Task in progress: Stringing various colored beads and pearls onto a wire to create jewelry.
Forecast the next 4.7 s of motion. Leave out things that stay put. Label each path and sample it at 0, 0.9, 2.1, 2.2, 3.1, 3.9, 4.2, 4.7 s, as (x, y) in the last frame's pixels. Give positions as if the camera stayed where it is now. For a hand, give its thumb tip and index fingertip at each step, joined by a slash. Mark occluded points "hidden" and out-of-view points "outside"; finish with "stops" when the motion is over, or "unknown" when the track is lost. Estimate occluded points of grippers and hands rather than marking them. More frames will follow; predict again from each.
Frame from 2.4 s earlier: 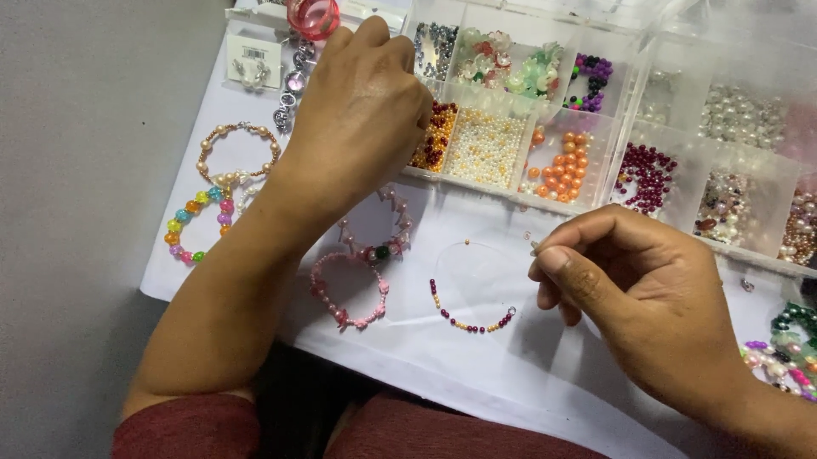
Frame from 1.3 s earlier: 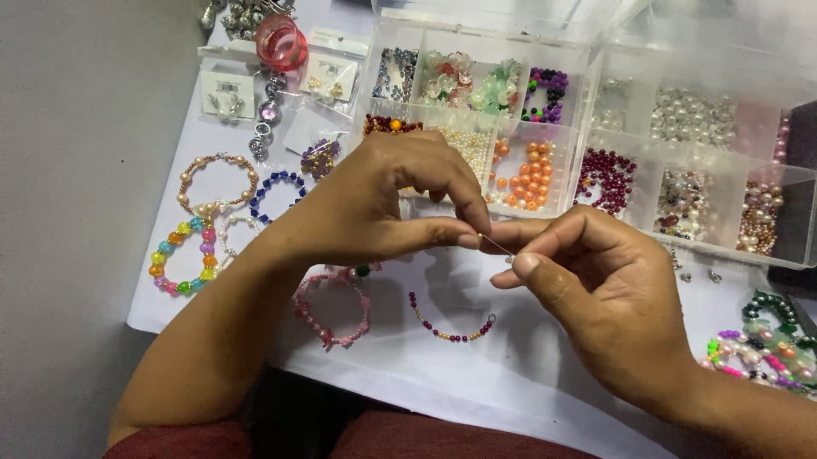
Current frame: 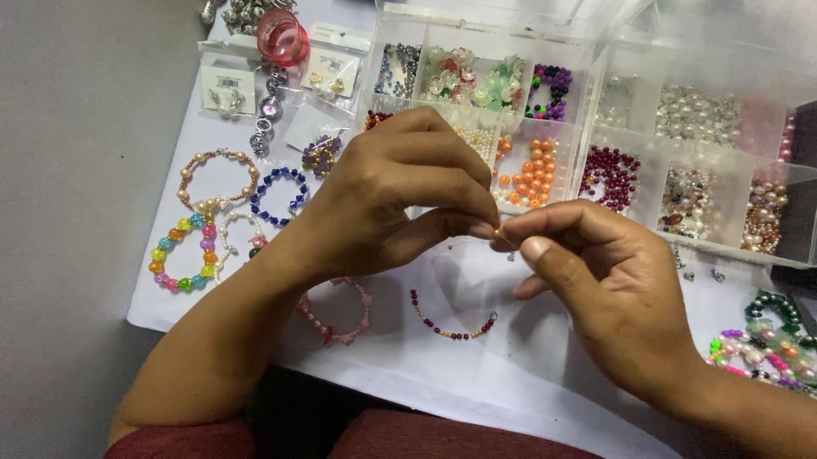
small gold bead: (495, 236) hidden (455, 229) (456, 229) (457, 228) (470, 230) hidden hidden
left hand: (501, 226)/(497, 221) (499, 226)/(498, 239) (376, 112)/(398, 135) (380, 126)/(393, 139) (385, 129)/(384, 139) (423, 148)/(421, 145) (490, 208)/(490, 207) (497, 219)/(505, 217)
right hand: (523, 247)/(510, 232) (515, 253)/(512, 237) (504, 261)/(507, 262) (504, 261)/(506, 263) (502, 262)/(502, 266) (515, 256)/(517, 261) (539, 257)/(534, 264) (537, 258)/(537, 271)

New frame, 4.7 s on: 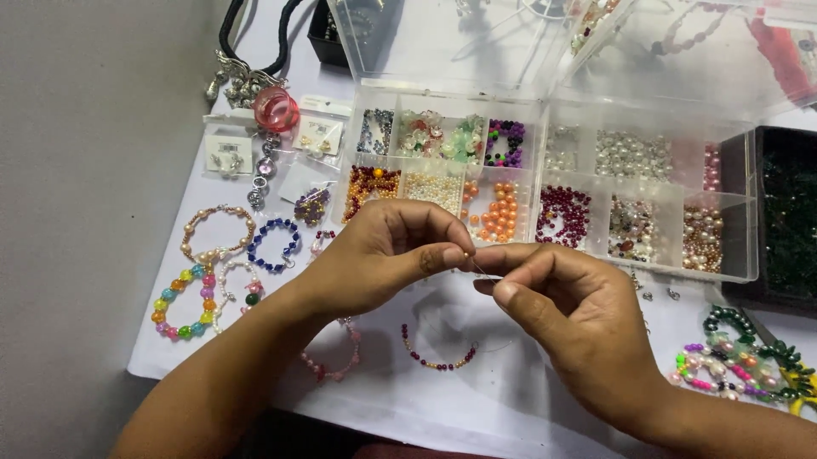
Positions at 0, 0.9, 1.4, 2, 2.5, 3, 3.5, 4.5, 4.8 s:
small gold bead: (467, 255) (472, 278) (476, 274) hidden hidden (443, 267) (444, 266) (442, 266) hidden
left hand: (463, 256)/(472, 254) (470, 284)/(472, 273) (472, 268)/(471, 265) (471, 261)/(465, 268) (462, 261)/(453, 262) (361, 180)/(366, 181) (367, 168)/(380, 179) (398, 192)/(401, 187) (443, 262)/(453, 260)
right hand: (500, 288)/(503, 300) (493, 293)/(493, 301) (507, 280)/(492, 266) (495, 288)/(491, 271) (487, 289)/(487, 286) (490, 288)/(490, 289) (486, 291)/(488, 295) (485, 291)/(487, 293) (491, 295)/(493, 302)

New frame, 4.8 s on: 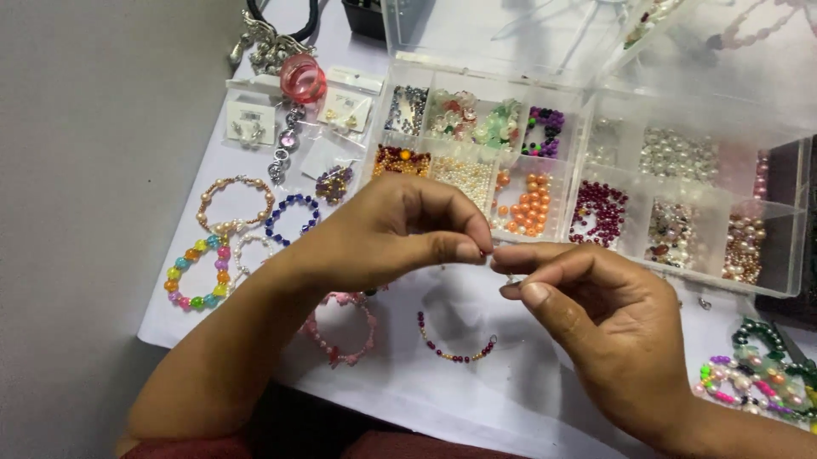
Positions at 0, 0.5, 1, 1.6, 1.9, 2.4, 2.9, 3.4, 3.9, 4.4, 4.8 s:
small maroon bead: (484, 254) (495, 270) hidden hidden hidden (481, 265) (475, 262) stops
left hand: (478, 251)/(487, 249) (490, 267)/(495, 265) (493, 279)/(497, 273) (508, 269)/(507, 264) (510, 254)/(502, 257) (422, 145)/(424, 133) (399, 153)/(414, 161) (399, 182)/(412, 181) (400, 177)/(400, 182) (395, 171)/(402, 171) (389, 150)/(398, 170)
right hand: (526, 290)/(527, 297) (518, 290)/(519, 297) (511, 289)/(515, 300) (522, 276)/(514, 274) (515, 276)/(506, 268) (520, 278)/(519, 280) (521, 276)/(515, 273) (509, 287)/(505, 264) (505, 291)/(497, 266) (506, 285)/(502, 282) (504, 287)/(501, 287)

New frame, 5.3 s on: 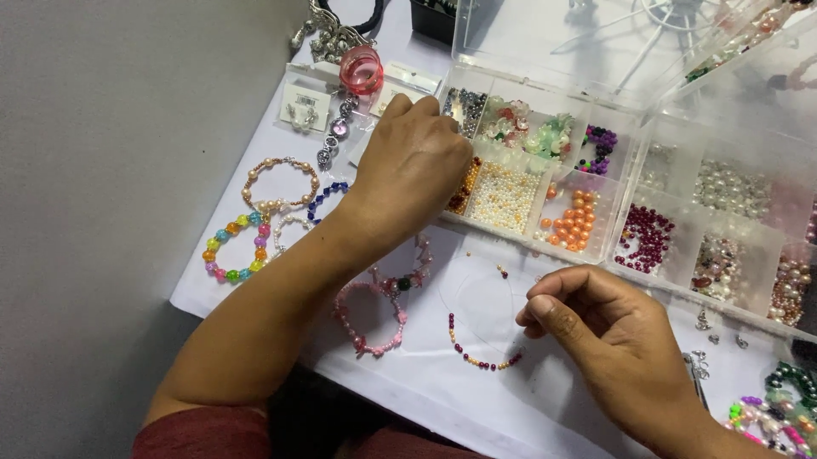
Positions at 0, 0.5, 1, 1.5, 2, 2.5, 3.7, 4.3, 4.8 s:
clear wire strung with maroon and gold beads: (472, 361) (471, 360) (474, 362) (473, 360) (473, 361) (474, 361) (475, 361) (477, 360) (494, 365)
left hand: (431, 155)/(436, 174) (438, 160)/(447, 171) (494, 200)/(504, 197) (437, 151)/(457, 164) (426, 152)/(437, 175) (463, 178)/(468, 180) (451, 173)/(435, 171) (500, 208)/(508, 205) (553, 261)/(560, 261)
right hand: (537, 304)/(531, 304) (538, 303)/(532, 304) (552, 294)/(549, 296) (541, 301)/(543, 302) (536, 306)/(538, 306) (541, 301)/(541, 303) (554, 294)/(549, 301) (579, 287)/(575, 287) (583, 297)/(583, 299)

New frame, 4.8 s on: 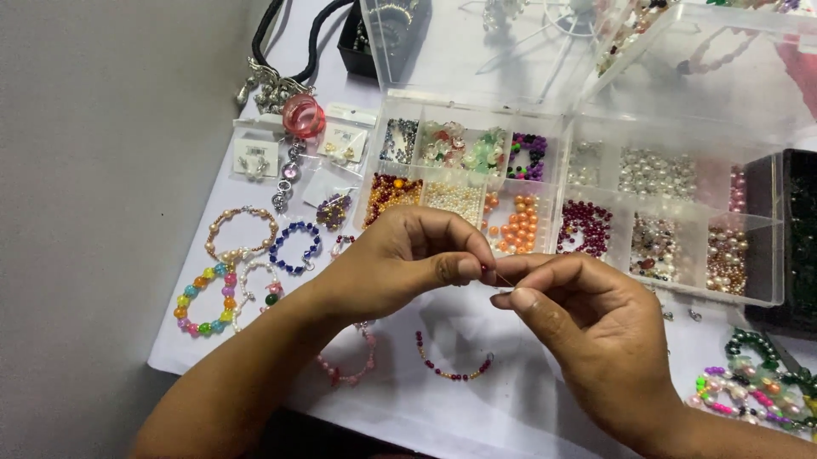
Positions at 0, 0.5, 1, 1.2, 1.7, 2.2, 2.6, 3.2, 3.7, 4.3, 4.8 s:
small maroon bead: (484, 268) (485, 269) (488, 276) (485, 269) (488, 274) (491, 279) (502, 289) (468, 275) (447, 266) stops
left hand: (479, 268)/(489, 266) (480, 271)/(486, 269) (483, 276)/(490, 271) (480, 269)/(486, 268) (482, 273)/(485, 272) (484, 282)/(487, 278) (496, 288)/(497, 282) (495, 284)/(492, 285) (392, 173)/(401, 167) (384, 176)/(401, 181) (367, 176)/(374, 192)
right hand: (516, 297)/(518, 298) (513, 302)/(515, 305) (512, 300)/(514, 302) (515, 301)/(516, 304) (513, 301)/(515, 303) (508, 303)/(510, 303) (508, 300)/(508, 300) (502, 300)/(500, 294) (504, 294)/(501, 300) (497, 304)/(496, 311) (494, 307)/(493, 314)

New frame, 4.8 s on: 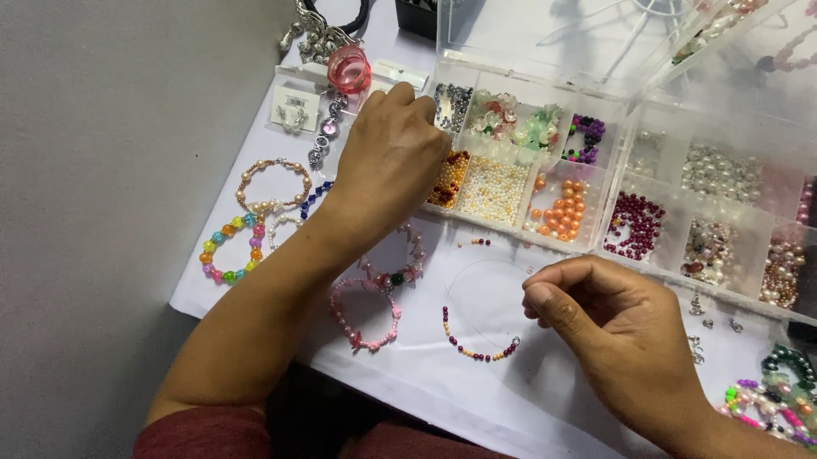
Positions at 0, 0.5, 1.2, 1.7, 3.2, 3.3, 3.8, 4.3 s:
left hand: (409, 142)/(414, 160) (423, 138)/(439, 156) (416, 145)/(422, 159) (502, 223)/(509, 214) (535, 292)/(537, 276) (539, 292)/(540, 278) (557, 258)/(545, 261) (540, 241)/(525, 250)
right hand: (533, 292)/(529, 299) (532, 289)/(527, 299) (529, 291)/(525, 296) (545, 281)/(542, 284) (542, 295)/(541, 308) (542, 294)/(540, 303) (569, 277)/(548, 260) (547, 282)/(544, 271)

